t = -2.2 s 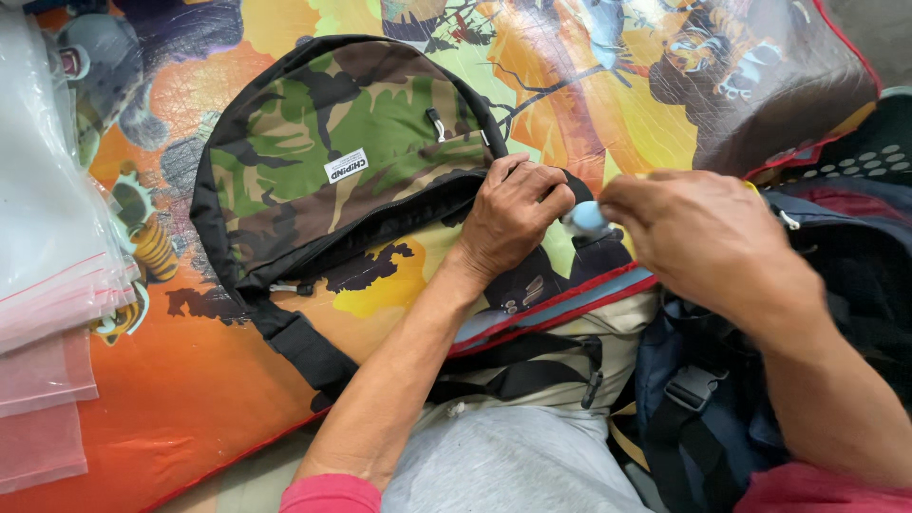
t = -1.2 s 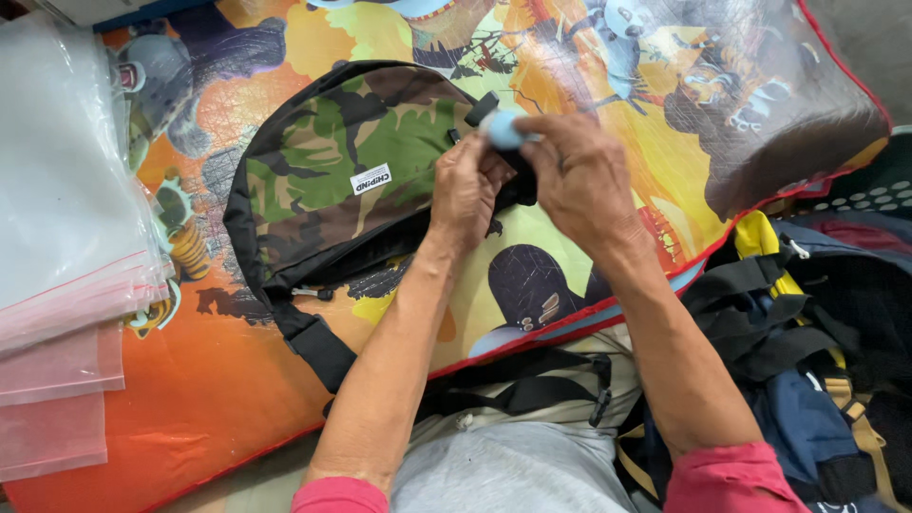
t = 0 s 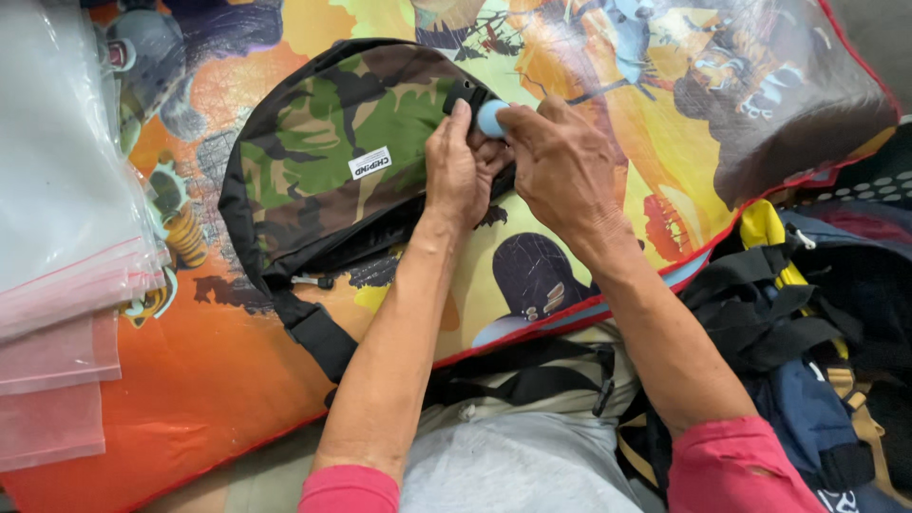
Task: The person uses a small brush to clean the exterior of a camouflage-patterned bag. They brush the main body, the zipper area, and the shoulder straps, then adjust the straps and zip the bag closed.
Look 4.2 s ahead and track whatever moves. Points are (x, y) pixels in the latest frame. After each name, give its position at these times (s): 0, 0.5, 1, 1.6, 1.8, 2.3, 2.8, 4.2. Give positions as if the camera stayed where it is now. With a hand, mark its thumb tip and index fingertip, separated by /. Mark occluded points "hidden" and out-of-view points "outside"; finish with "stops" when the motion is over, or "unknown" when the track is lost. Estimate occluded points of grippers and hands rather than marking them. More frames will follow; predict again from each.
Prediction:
camouflage bag with black straps: (365, 157) (363, 158) (359, 158) (362, 158) (365, 156) (381, 151) (393, 140) (411, 116)
small light blue brush: (499, 120) (513, 131) (533, 150) (566, 141) (573, 89) (451, 130) (277, 230) (349, 226)
left hand: (462, 103)/(474, 117) (455, 101)/(482, 107) (419, 108)/(463, 106) (423, 103)/(453, 111) (463, 90)/(489, 110) (473, 258)/(447, 241) (318, 275)/(258, 267) (280, 238)/(278, 215)
right hand: (514, 133)/(494, 120) (537, 140)/(524, 130) (551, 157)/(540, 152) (583, 149)/(566, 141) (585, 109)/(581, 77) (471, 151)/(452, 124) (328, 212)/(277, 211) (370, 236)/(342, 211)

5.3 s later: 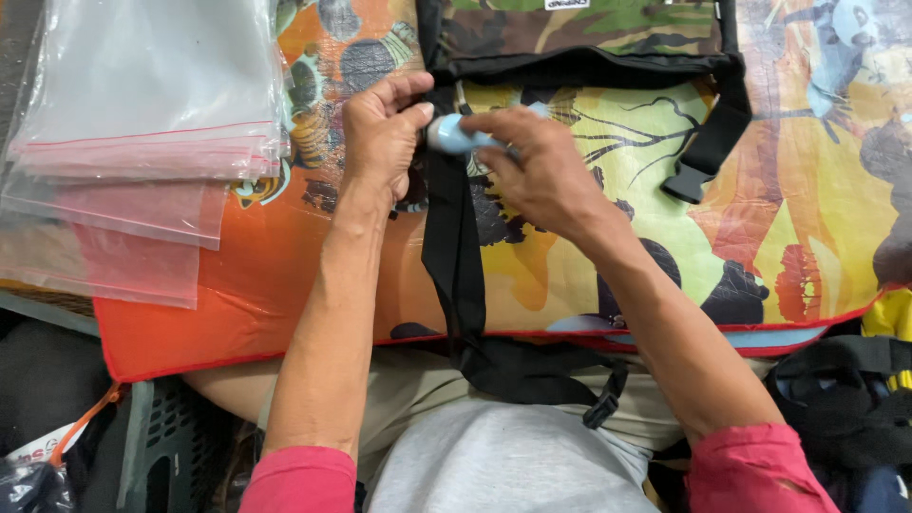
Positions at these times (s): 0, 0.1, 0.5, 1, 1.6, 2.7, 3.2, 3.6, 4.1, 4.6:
small light blue brush: (460, 135) (447, 222) (486, 116) (437, 245) (505, 243) (488, 189) (515, 246) (512, 252) (507, 258) (521, 267)
left hand: (432, 111)/(432, 79) (432, 108)/(428, 73) (435, 83)/(427, 50) (431, 95)/(430, 76) (424, 57)/(427, 51) (442, 71)/(445, 60) (434, 75)/(442, 70) (474, 144)/(414, 112) (481, 223)/(446, 196) (476, 210)/(453, 195)
right hand: (481, 152)/(463, 127) (479, 225)/(447, 215) (500, 133)/(485, 104) (428, 270)/(473, 235) (493, 273)/(509, 249) (507, 196)/(502, 190) (518, 264)/(524, 236) (504, 265)/(521, 246) (493, 287)/(500, 270) (481, 306)/(490, 268)

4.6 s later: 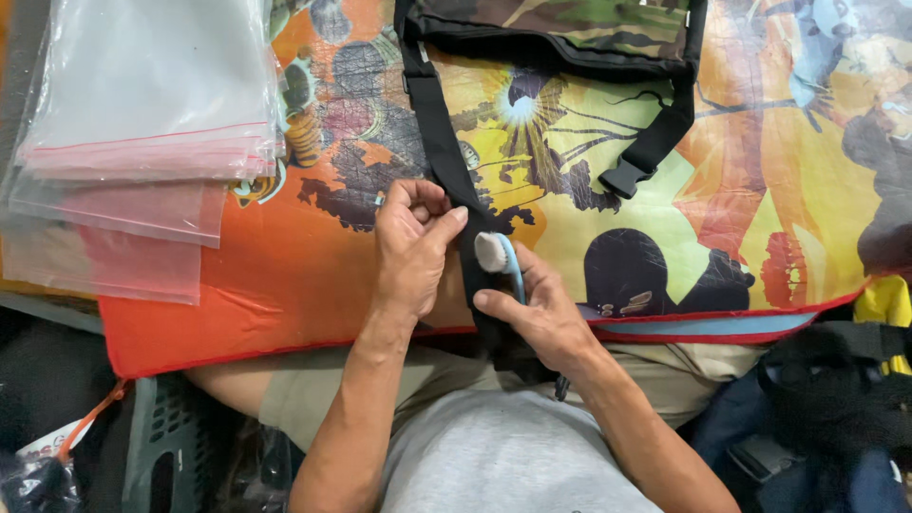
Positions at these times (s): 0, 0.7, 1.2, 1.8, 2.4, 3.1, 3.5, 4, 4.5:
camouflage bag with black straps: (553, 20) (556, 35) (554, 38) (553, 38) (551, 34) (541, 21) (539, 25) (552, 24) (556, 23)
small light blue brush: (503, 259) (509, 265) (502, 277) (506, 270) (514, 300) (458, 251) (488, 252) (474, 251) (485, 216)
left hand: (459, 206)/(437, 192) (469, 220)/(457, 182) (463, 215)/(448, 182) (450, 207)/(442, 176) (455, 213)/(437, 176) (419, 216)/(414, 196) (390, 152)/(380, 130) (390, 98)/(388, 71) (387, 72)/(383, 49)
right hand: (465, 298)/(473, 261) (484, 284)/(482, 278) (469, 304)/(480, 307) (473, 297)/(510, 300) (474, 307)/(495, 307) (428, 284)/(460, 262) (461, 277)/(472, 276) (443, 281)/(476, 261) (443, 220)/(483, 248)

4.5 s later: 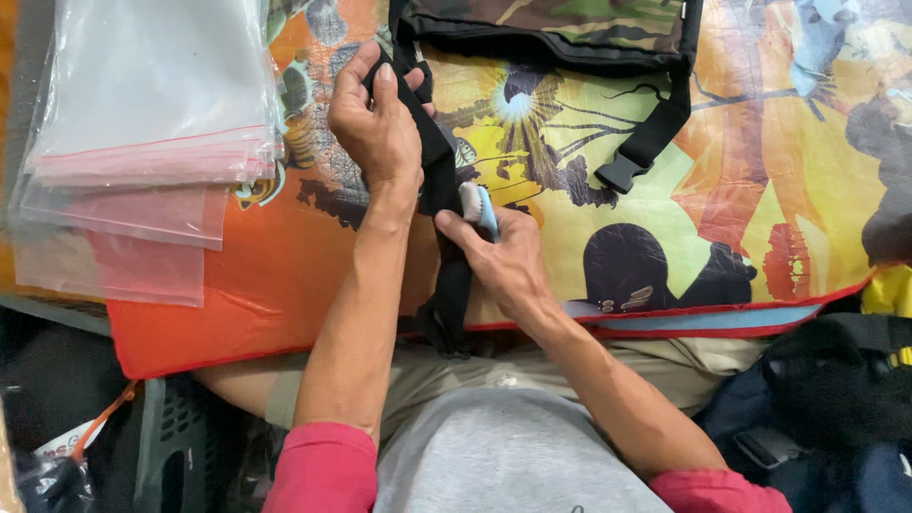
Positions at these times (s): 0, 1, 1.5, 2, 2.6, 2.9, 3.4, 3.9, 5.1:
camouflage bag with black straps: (549, 17) (544, 31) (548, 38) (544, 37) (543, 36) (543, 34) (547, 35) outside (526, 65)
small light blue brush: (482, 211) (532, 297) (534, 307) (547, 296) (545, 301) (549, 291) (557, 281) (532, 350) (578, 57)
left hand: (383, 70)/(379, 48) (378, 70)/(378, 52) (367, 66)/(361, 45) (363, 71)/(355, 50) (365, 71)/(359, 50) (367, 71)/(361, 50) (366, 72)/(360, 48) (383, 70)/(378, 54) (440, 36)/(432, 2)
right hand: (441, 216)/(481, 243) (502, 326)/(522, 322) (507, 321)/(507, 320) (544, 309)/(530, 292) (563, 332)/(545, 302) (536, 311)/(541, 304) (511, 310)/(536, 279) (536, 375)/(529, 333) (536, 80)/(535, 109)

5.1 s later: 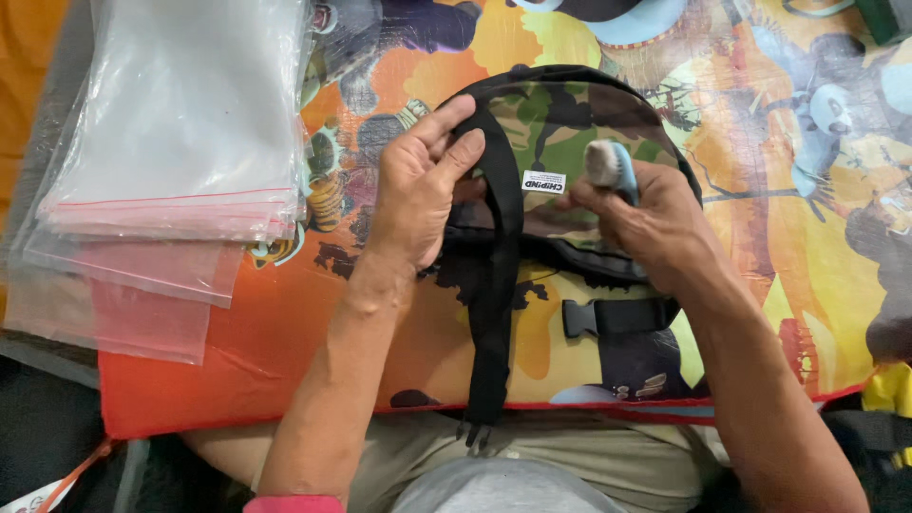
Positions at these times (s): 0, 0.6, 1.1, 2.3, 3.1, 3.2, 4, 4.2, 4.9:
camouflage bag with black straps: (563, 168) (546, 172) (538, 175) (538, 141) (530, 143) (531, 134) (527, 129) (525, 131) (538, 130)
small light blue brush: (614, 168) (703, 41) (615, 151) (652, 271) (406, 178) (438, 129) (405, 135) (540, 51) (632, 76)
left hand: (483, 137)/(473, 99) (470, 153)/(465, 142) (421, 201)/(385, 169) (696, 220)/(669, 167) (424, 207)/(351, 138) (420, 202)/(370, 141) (423, 203)/(404, 158) (424, 202)/(402, 157) (477, 179)/(416, 137)
right hand: (571, 183)/(568, 209) (658, 73)/(685, 26) (641, 170)/(644, 121) (672, 172)/(674, 142) (427, 189)/(402, 176) (472, 120)/(444, 116) (431, 143)/(407, 122) (566, 57)/(558, 51) (662, 101)/(644, 84)

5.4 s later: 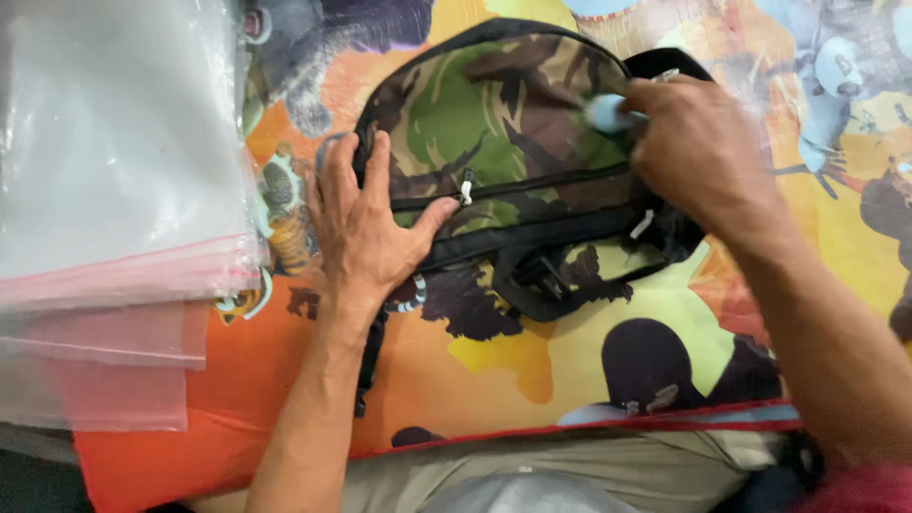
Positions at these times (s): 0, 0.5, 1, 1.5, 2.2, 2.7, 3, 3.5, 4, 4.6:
small light blue brush: (613, 114) (438, 188) (607, 137) (542, 169) (458, 214) (641, 177) (373, 262) (654, 183) (600, 190) (495, 257)
left hand: (451, 203)/(381, 134) (443, 206)/(383, 132) (426, 192)/(382, 134) (426, 192)/(380, 133) (417, 184)/(404, 135) (366, 184)/(391, 129) (277, 179)/(381, 134) (458, 220)/(388, 138) (448, 270)/(430, 227) (406, 206)/(427, 208)
right hand: (655, 129)/(615, 108) (463, 190)/(446, 188) (578, 177)/(606, 148) (571, 182)/(577, 171) (478, 218)/(479, 207) (650, 185)/(655, 169) (389, 269)/(385, 253) (694, 197)/(674, 184) (616, 203)/(613, 185) (521, 257)/(526, 258)

